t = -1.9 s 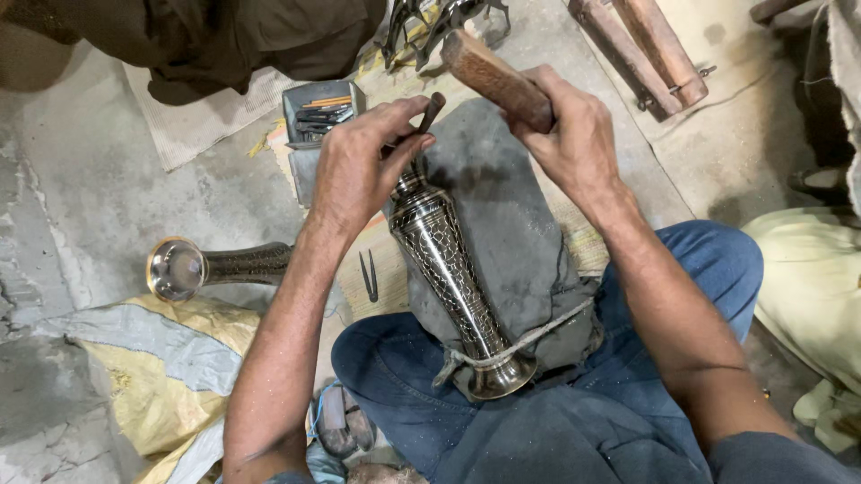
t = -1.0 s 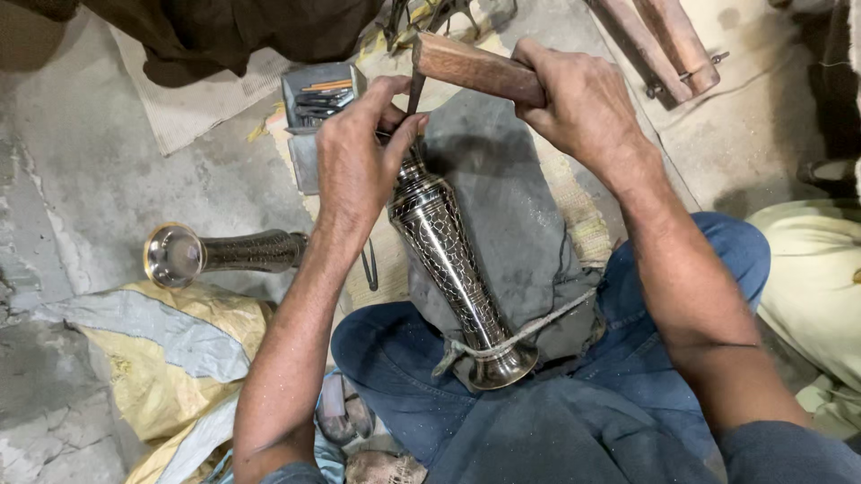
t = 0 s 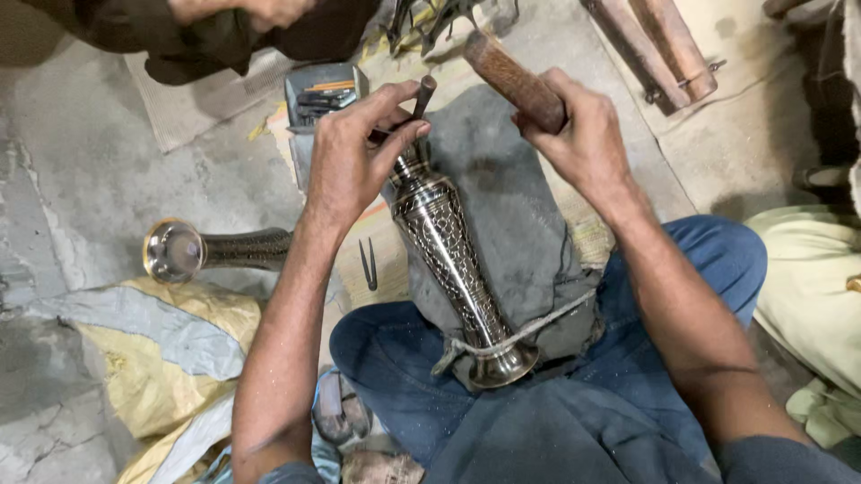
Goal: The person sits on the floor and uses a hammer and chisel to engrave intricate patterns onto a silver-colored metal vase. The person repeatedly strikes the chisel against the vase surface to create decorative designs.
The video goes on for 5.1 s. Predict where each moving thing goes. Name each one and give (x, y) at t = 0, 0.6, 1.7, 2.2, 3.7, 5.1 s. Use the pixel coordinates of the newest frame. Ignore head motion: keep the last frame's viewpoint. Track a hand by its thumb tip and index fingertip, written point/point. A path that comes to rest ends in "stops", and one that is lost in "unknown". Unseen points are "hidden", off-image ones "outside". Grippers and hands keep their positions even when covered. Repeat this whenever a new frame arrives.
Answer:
wooden block mallet: (522, 86) (523, 66) (513, 64) (508, 66) (441, 48) (475, 17)
small steel chisel: (420, 106) (428, 108) (429, 105) (420, 107) (386, 114) (391, 88)
left hand: (428, 127)/(421, 86) (430, 132)/(427, 88) (432, 132)/(425, 88) (423, 136)/(419, 90) (398, 129)/(376, 98) (411, 89)/(398, 43)
right hand: (516, 118)/(537, 97) (522, 104)/(544, 84) (523, 107)/(537, 74) (522, 96)/(534, 63) (492, 54)/(493, 38) (474, 47)/outside

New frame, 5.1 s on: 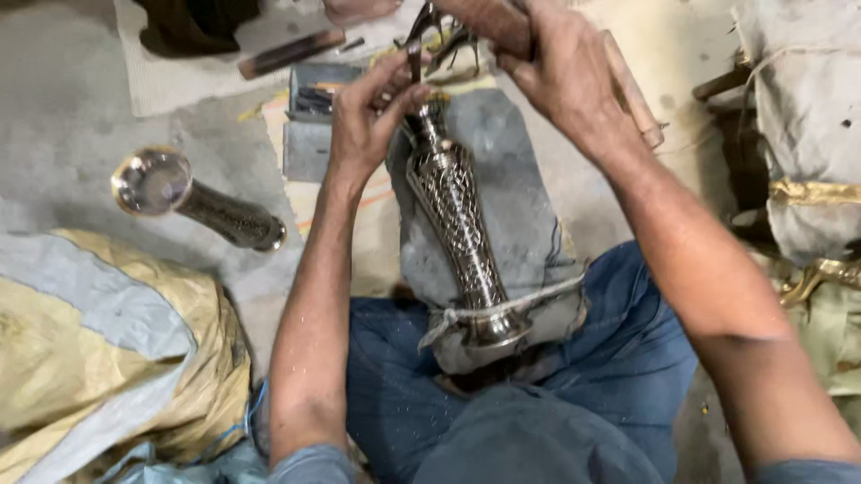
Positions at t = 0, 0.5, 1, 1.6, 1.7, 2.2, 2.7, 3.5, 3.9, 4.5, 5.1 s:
wooden block mallet: (500, 21) (477, 10) outside (499, 52) (498, 59) (497, 50) (479, 27) (467, 55) (437, 93) (493, 95) (499, 103)
small steel chisel: (416, 67) (421, 56) (390, 70) (428, 102) (428, 104) (406, 103) (409, 101) (406, 116) (336, 110) (424, 90) (440, 98)
left hand: (434, 72)/(432, 27) (448, 52)/outside (421, 62)/(397, 30) (433, 121)/(427, 77) (433, 123)/(427, 85) (422, 109)/(416, 77) (425, 108)/(414, 74) (425, 115)/(417, 99) (347, 100)/(326, 76) (428, 114)/(428, 73) (437, 118)/(440, 81)

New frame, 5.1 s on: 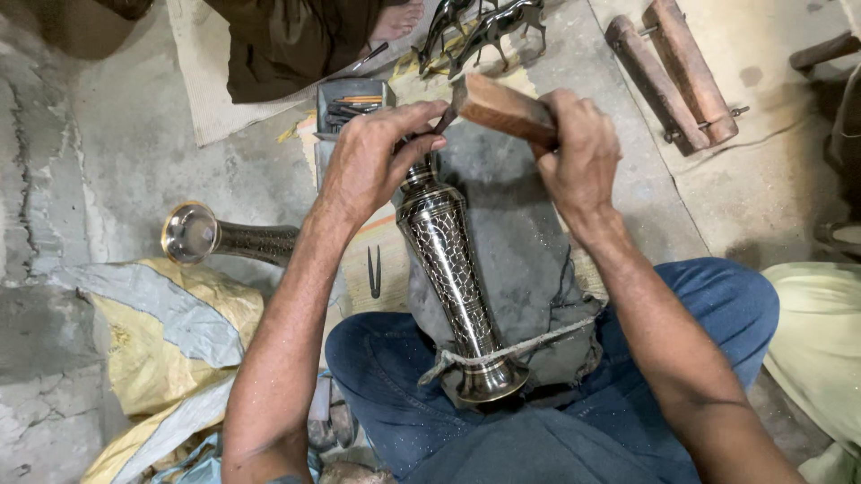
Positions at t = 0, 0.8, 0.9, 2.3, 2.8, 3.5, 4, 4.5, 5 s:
wooden block mallet: (515, 114) (498, 86) (491, 69) (504, 74) (485, 70) (492, 68) (496, 79) (441, 43) (420, 57)
small steel chisel: (443, 124) (414, 120) (415, 114) (415, 120) (407, 121) (408, 129) (415, 134) (395, 123) (397, 133)
left hand: (440, 145)/(442, 106) (425, 129)/(413, 96) (427, 128)/(412, 95) (427, 132)/(410, 94) (423, 131)/(406, 97) (419, 143)/(406, 103) (425, 138)/(416, 103) (412, 130)/(393, 98) (417, 136)/(399, 99)
right hand: (536, 107)/(536, 103) (518, 89)/(520, 72) (509, 100)/(522, 79) (532, 83)/(533, 58) (518, 75)/(499, 37) (526, 89)/(518, 53) (521, 79)/(514, 48) (489, 61)/(500, 32) (458, 58)/(459, 44)

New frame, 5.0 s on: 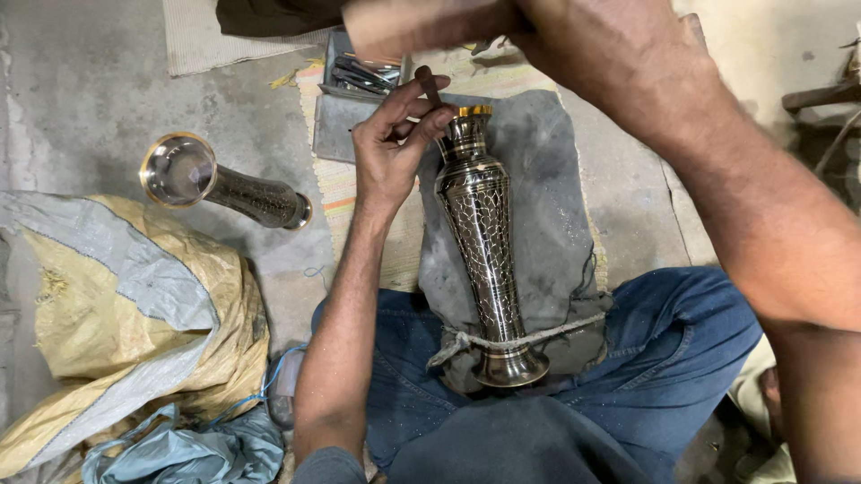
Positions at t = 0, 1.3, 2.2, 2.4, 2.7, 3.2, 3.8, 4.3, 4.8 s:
wooden block mallet: (478, 16) (577, 70) (556, 36) (542, 62) (546, 87) (577, 64) (569, 42) (553, 55) (560, 50)
small steel chisel: (433, 95) (483, 85) (453, 71) (472, 79) (475, 92) (465, 82) (449, 74) (460, 85) (455, 84)
left hand: (455, 103)/(442, 59) (478, 109)/(483, 67) (456, 97)/(449, 62) (469, 103)/(472, 63) (470, 108)/(478, 72) (463, 106)/(468, 64) (452, 100)/(443, 63) (464, 108)/(462, 70) (459, 112)/(461, 65)
right hand: (517, 26)/(523, 11) (569, 102)/(593, 76) (561, 76)/(574, 30) (552, 104)/(575, 67) (559, 111)/(589, 88) (559, 90)/(589, 74) (563, 66)/(573, 20) (578, 77)/(585, 38) (585, 77)/(599, 32)

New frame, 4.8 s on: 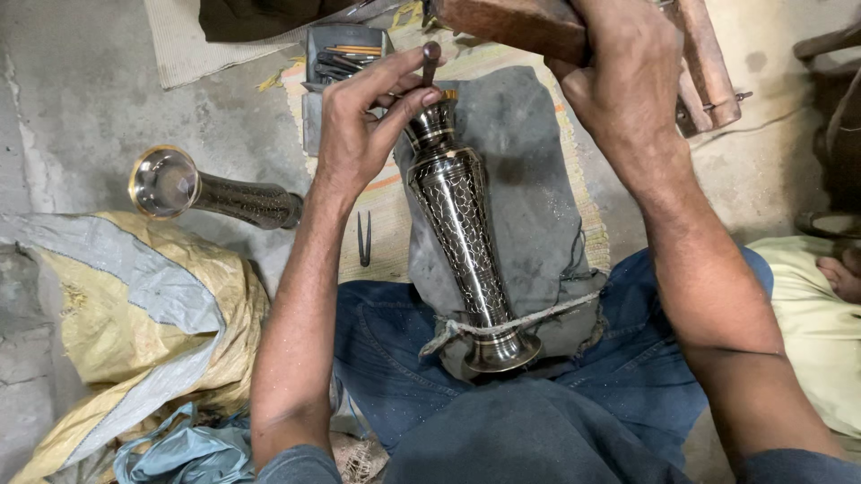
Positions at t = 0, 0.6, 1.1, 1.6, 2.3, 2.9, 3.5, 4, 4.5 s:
wooden block mallet: (531, 24) hidden hidden hidden (489, 39) (542, 44) (548, 22) (519, 29) (546, 37)
small steel chisel: (428, 71) (409, 76) (402, 70) (417, 83) (443, 65) (452, 66) (437, 56) (436, 66) (427, 60)
left hand: (435, 99)/(431, 51) (420, 88)/(404, 53) (420, 88)/(400, 53) (421, 99)/(410, 66) (446, 90)/(442, 48) (451, 90)/(450, 49) (440, 80)/(431, 46) (440, 85)/(434, 50) (437, 86)/(428, 40)

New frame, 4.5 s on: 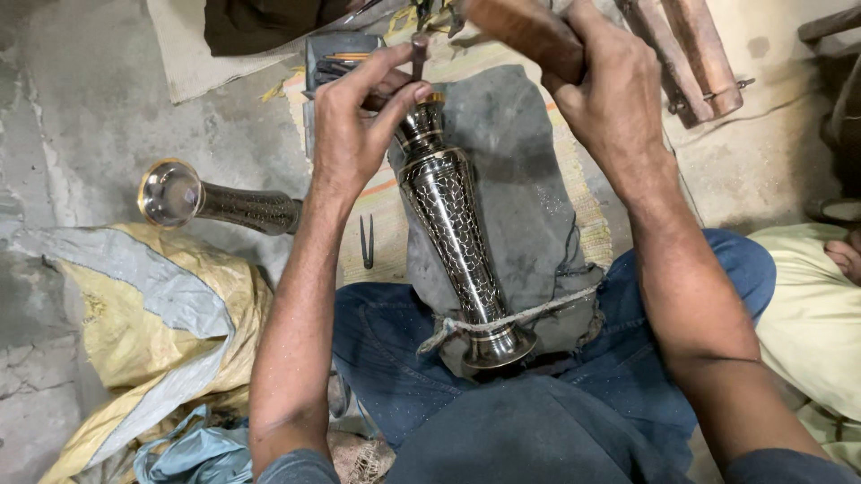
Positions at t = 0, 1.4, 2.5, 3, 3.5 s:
wooden block mallet: (535, 35) (507, 26) hidden hidden (426, 33)
small steel chisel: (417, 65) (420, 79) (401, 79) (385, 88) (374, 87)
left hand: (429, 89)/(417, 45) (426, 97)/(418, 60) (413, 92)/(397, 52) (403, 88)/(380, 58) (379, 97)/(376, 88)
right hand: (554, 70)/(564, 30) (538, 44)/outside unknown

